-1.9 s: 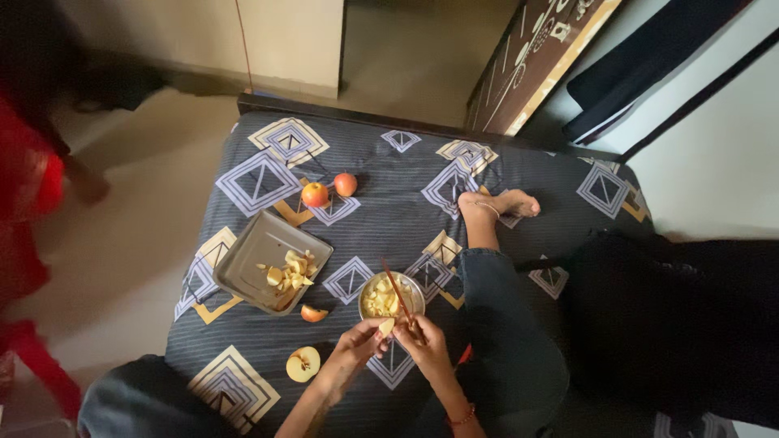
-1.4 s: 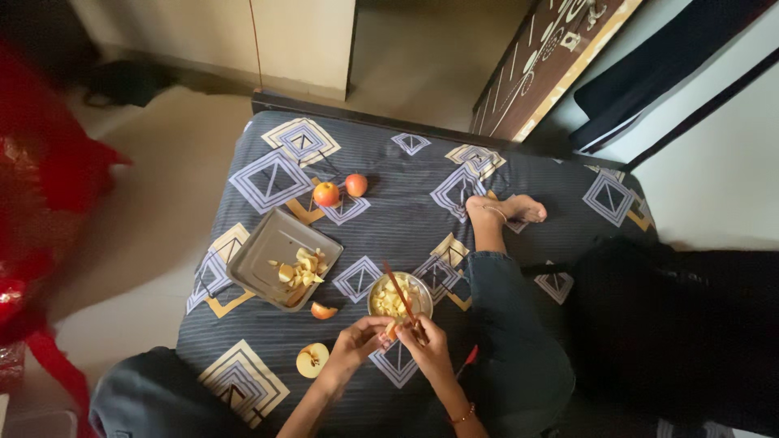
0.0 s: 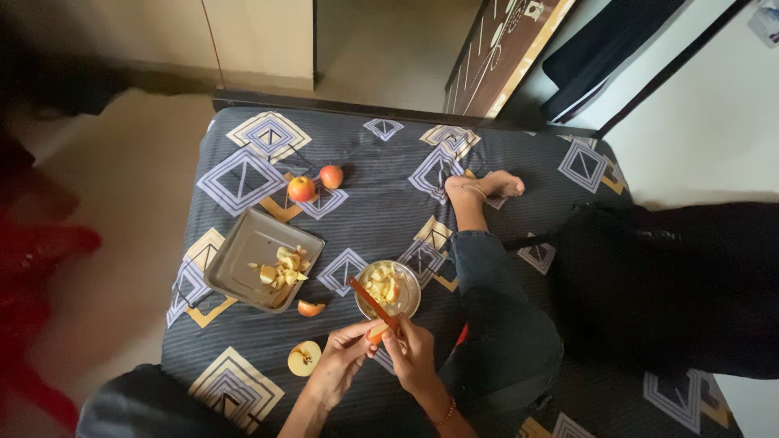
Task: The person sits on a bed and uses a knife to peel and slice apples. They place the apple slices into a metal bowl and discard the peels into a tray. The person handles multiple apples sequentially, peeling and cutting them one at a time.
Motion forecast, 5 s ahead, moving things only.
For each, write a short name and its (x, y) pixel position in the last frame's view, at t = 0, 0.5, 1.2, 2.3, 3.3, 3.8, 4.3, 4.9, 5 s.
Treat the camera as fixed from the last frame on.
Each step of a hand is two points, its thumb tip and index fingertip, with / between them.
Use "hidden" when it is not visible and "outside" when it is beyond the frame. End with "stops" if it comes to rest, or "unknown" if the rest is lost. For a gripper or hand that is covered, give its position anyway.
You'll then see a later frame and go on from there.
orange-bladed knife: (386, 318) (385, 317) (382, 315) (376, 314) (375, 317) (373, 324) (372, 325) (361, 317) (361, 316)
right hand: (386, 329)/(387, 329) (387, 327)/(390, 321) (384, 327)/(387, 316) (369, 334)/(381, 324) stops

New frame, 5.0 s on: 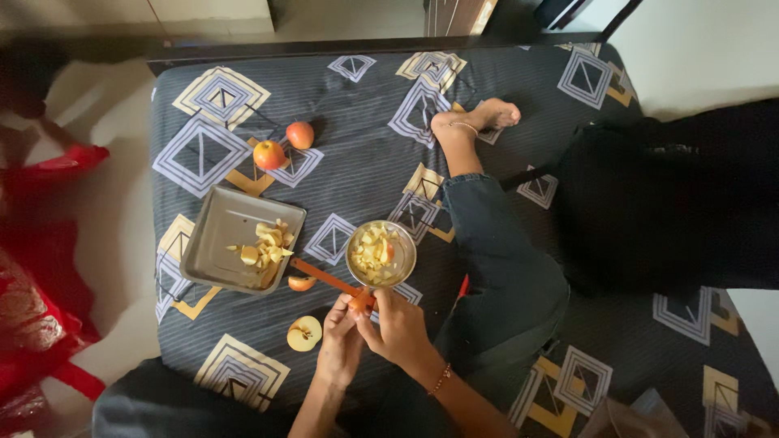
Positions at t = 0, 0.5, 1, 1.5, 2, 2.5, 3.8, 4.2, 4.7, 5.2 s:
orange-bladed knife: (351, 290) (355, 291) (358, 298) (357, 299) (360, 301) (359, 299) (255, 267) (300, 263) (393, 262) (396, 257)
apple wedge: (358, 302) (362, 305) (362, 305) (361, 308) (364, 309) (361, 307) (253, 277) (254, 266) (356, 269) (378, 278)
piece of red apple peel: hidden hidden hidden hidden hidden hidden (264, 275) (261, 203) stops
left hand: (356, 305)/(361, 295) (357, 304)/(361, 297) (359, 305)/(366, 292) (359, 306)/(363, 299) (361, 309)/(363, 304) (360, 307)/(364, 297) (252, 283)/(252, 267) (248, 273)/(254, 257) (350, 277)/(355, 262) (368, 283)/(378, 269)
right hand: (358, 312)/(371, 294) (362, 311)/(373, 294) (363, 311)/(372, 302) (361, 309)/(374, 301) (364, 310)/(375, 303) (365, 307)/(376, 303) (270, 262)/(276, 279) (305, 241)/(305, 280) (407, 261)/(395, 283) (412, 250)/(402, 277)

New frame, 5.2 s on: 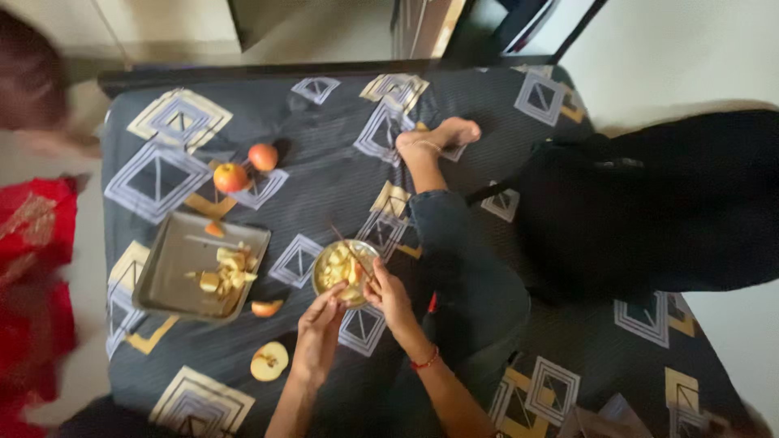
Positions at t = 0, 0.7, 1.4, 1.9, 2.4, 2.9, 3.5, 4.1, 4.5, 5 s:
orange-bladed knife: (364, 271) (346, 276) (341, 274) (351, 277) stops
right hand: (379, 264)/(370, 292) (355, 285)/(351, 297) (345, 280)/(338, 283) (359, 281)/(346, 291) (349, 284)/(344, 282) (353, 283)/(344, 285) (350, 286)/(347, 275) (348, 286)/(348, 277) (348, 285)/(346, 274) (351, 287)/(348, 284)

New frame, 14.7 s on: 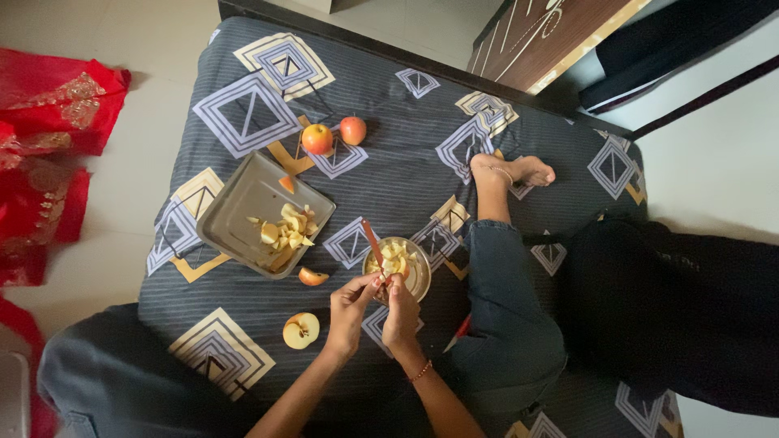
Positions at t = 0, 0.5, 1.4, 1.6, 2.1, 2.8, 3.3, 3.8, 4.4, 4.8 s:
orange-bladed knife: (382, 268) (382, 268) (384, 285) (382, 266) (390, 280) (400, 283) stops
left hand: (376, 283)/(384, 274) (377, 283)/(385, 275) (377, 279)/(381, 271) (379, 276)/(375, 270) (376, 276)/(377, 262) (350, 263)/(402, 292) (345, 260)/(396, 275) (347, 256)/(400, 271) (347, 259)/(393, 279) (346, 262)/(396, 279)
right hand: (399, 285)/(381, 280) (394, 286)/(379, 278) (404, 281)/(376, 278) (407, 275)/(375, 281) (409, 273)/(393, 295) (413, 271)/(406, 300) stops

